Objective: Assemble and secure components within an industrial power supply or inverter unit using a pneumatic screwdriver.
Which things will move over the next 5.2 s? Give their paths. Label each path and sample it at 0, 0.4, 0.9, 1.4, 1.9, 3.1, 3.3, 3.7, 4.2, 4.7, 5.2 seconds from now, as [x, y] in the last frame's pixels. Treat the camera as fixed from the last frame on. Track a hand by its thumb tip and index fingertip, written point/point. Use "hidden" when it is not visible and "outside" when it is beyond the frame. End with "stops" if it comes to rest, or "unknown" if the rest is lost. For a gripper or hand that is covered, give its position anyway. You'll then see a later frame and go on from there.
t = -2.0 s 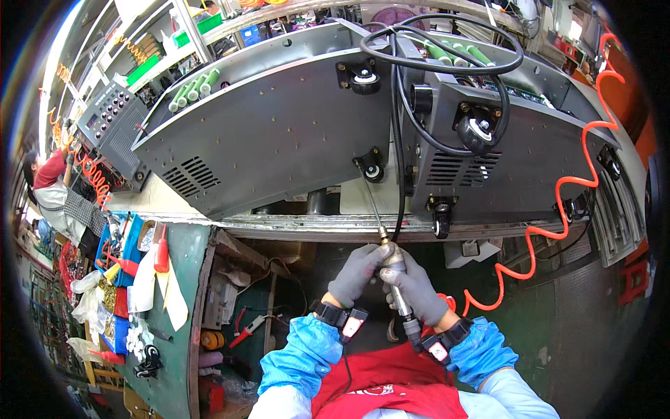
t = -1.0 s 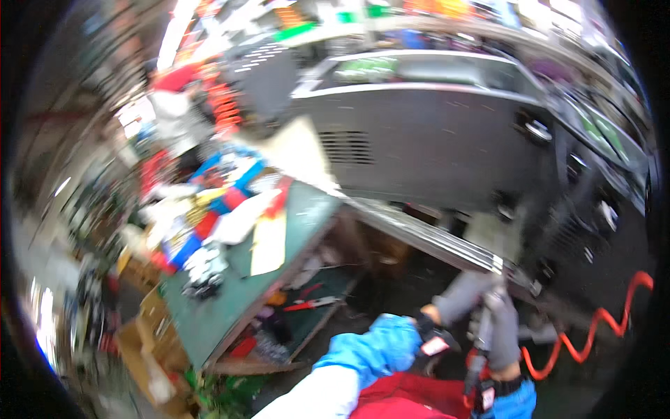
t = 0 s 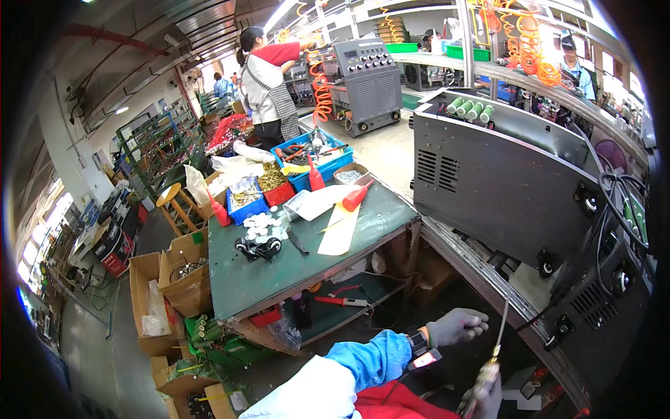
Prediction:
pneumatic screwdriver: [487, 377] [452, 408] [448, 414] outside [468, 411] [501, 364] [505, 355] [510, 350] stops
left hand: [478, 319]/[486, 318] [459, 301]/[457, 312] [453, 298]/[451, 311] [473, 303]/[472, 311] [501, 287]/[496, 299] [515, 339]/[500, 356] [517, 338]/[507, 354] [521, 331]/[510, 348] [524, 327]/[515, 344] stops
right hand: [478, 388]/[488, 368] outside/[455, 398] outside/[454, 404] outside/[442, 415] outside/[480, 397] [497, 360]/[512, 348] [503, 349]/[515, 339] [507, 344]/[519, 333] [511, 339]/[520, 329] stops

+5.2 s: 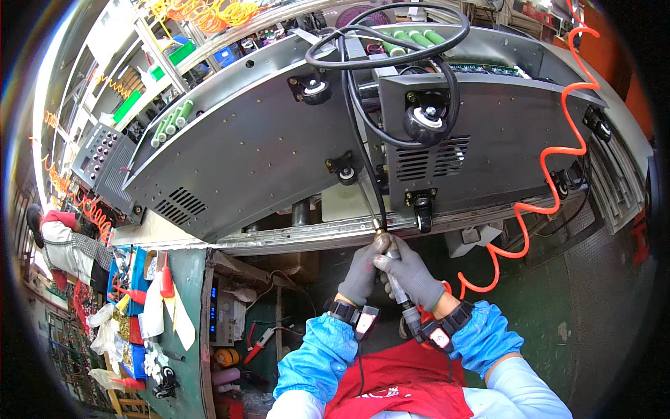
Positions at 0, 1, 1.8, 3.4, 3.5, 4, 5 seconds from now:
pneumatic screwdriver: [390, 262] [406, 359] [410, 357] [375, 270] [375, 269] [377, 272] [374, 266]
left hand: [379, 238]/[392, 250] [299, 264]/[313, 269] [305, 261]/[321, 269] [365, 252]/[374, 267] [365, 252]/[373, 268] [366, 256]/[376, 266] [371, 251]/[375, 266]
right hand: [378, 260]/[381, 240] [402, 386]/[407, 342] [418, 372]/[401, 351] [364, 272]/[365, 251] [364, 272]/[365, 251] [365, 277]/[371, 251] [375, 263]/[363, 263]

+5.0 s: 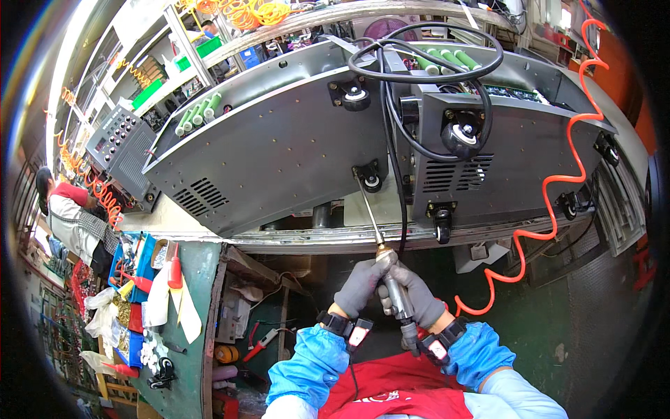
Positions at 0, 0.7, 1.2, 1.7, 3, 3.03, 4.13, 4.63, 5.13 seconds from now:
pneumatic screwdriver: [390, 272] [395, 269] [399, 268] [403, 269] [410, 267] [409, 267] [409, 266] [409, 368] [396, 395]
left hand: [389, 258]/[391, 272] [394, 254]/[397, 269] [391, 245]/[402, 260] [392, 247]/[401, 258] [400, 247]/[409, 260] [400, 246]/[409, 259] [399, 242]/[410, 255] [305, 285]/[316, 291] [277, 316]/[288, 316]
right hand: [392, 269]/[380, 269] [407, 257]/[388, 270] [403, 254]/[390, 264] [406, 254]/[396, 264] [402, 266]/[404, 244] [402, 266]/[404, 244] [402, 261]/[400, 250] [404, 389]/[404, 347] [393, 418]/[390, 376]

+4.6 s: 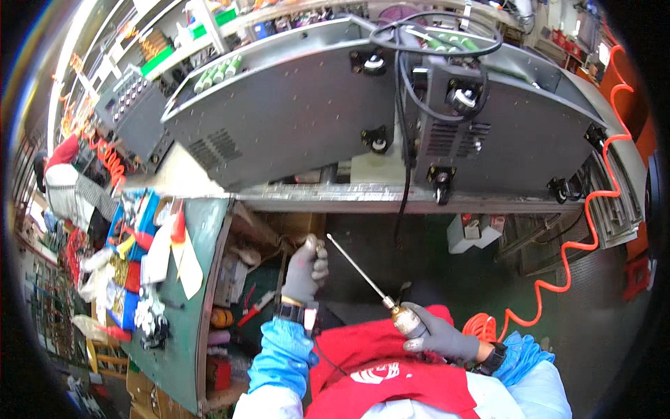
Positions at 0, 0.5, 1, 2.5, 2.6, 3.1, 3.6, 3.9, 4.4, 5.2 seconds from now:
pneumatic screwdriver: [409, 324] [395, 351] [387, 350] [356, 237] [343, 249] [340, 314] [352, 316] [335, 308] [313, 274] [299, 262]
black caster wheel: [159, 330] [159, 330] [159, 330] [159, 330] [159, 330] [159, 309] [160, 284] [161, 267] [231, 184] [242, 191]
small brass screw: hidden [297, 273] [283, 281] [292, 199] [278, 208] [250, 238] [257, 225] [242, 218] [245, 177] [242, 179]
left hand: [312, 237]/[321, 244] [282, 266]/[292, 267] [273, 274]/[281, 275] [295, 283]/[298, 281] [288, 289]/[290, 286] [165, 309]/[159, 298] [179, 333]/[176, 320] [172, 263]/[172, 267] [238, 185]/[241, 190] [249, 189]/[249, 192]
right hand: [404, 343]/[404, 304] [393, 376]/[390, 333] [391, 371]/[381, 337] [344, 246]/[357, 239] [329, 254]/[347, 244] [340, 324]/[333, 300] [349, 326]/[339, 306] [332, 320]/[326, 294] [306, 297]/[316, 259] [292, 277]/[299, 250]

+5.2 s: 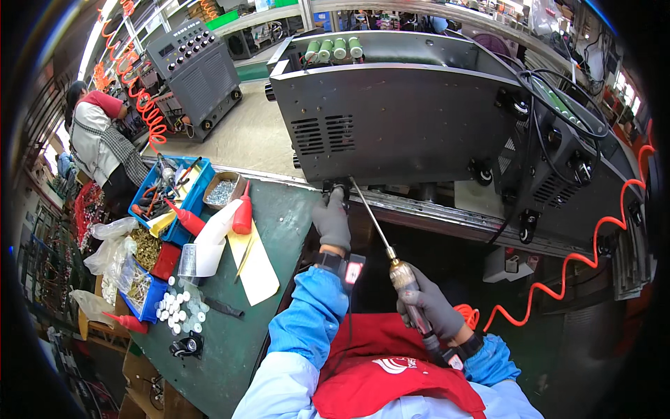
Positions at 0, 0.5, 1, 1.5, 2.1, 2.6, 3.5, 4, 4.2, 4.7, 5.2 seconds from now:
pneumatic screwdriver: [405, 282] [373, 266] [365, 262] [361, 256] [358, 263] [391, 292] [403, 320] [383, 319] [394, 322] [392, 325] [412, 331]
black caster wheel: [336, 191] [329, 179] [335, 175] [341, 174] [342, 174] [335, 181] stops
small brass screw: [352, 179] [328, 170] [331, 166] hidden hidden hidden hidden hidden hidden hidden hidden
left hand: [341, 190]/[335, 192] [327, 181]/[338, 182] [334, 178]/[342, 172] [333, 173]/[347, 169] [333, 173]/[354, 170] [336, 211]/[344, 210] [158, 250]/[157, 237] [263, 142]/[271, 134] [270, 131]/[278, 126] [268, 124]/[276, 124] [295, 204]/[309, 207]
right hand: [403, 299]/[400, 268] [370, 276]/[376, 251] [360, 272]/[360, 256] [362, 259]/[356, 264] [344, 272]/[354, 258] [386, 316]/[393, 276] [399, 335]/[404, 304] [370, 340]/[377, 312] [380, 342]/[384, 315] [383, 346]/[381, 315] [406, 360]/[408, 312]

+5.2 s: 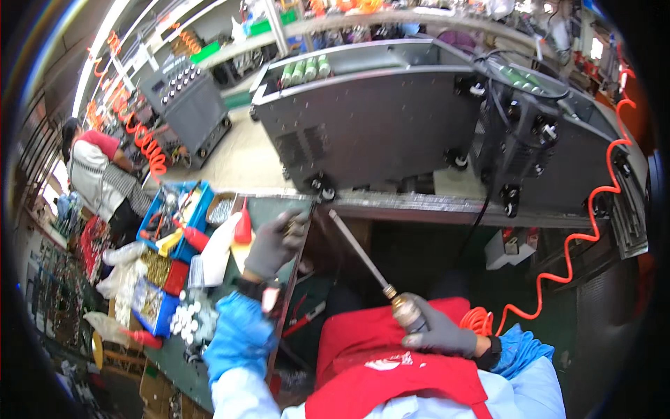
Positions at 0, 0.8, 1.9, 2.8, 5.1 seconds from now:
pneumatic screwdriver: [407, 313] [417, 320] [335, 270] [327, 263] [364, 311]
left hand: [286, 210]/[299, 211] [335, 207]/[346, 221] [315, 255]/[323, 257] [301, 250]/[312, 248] [286, 225]/[294, 225]
right hand: [404, 341]/[402, 297] [411, 345]/[413, 305] [323, 280]/[333, 258] [314, 274]/[326, 254] [367, 327]/[355, 312]

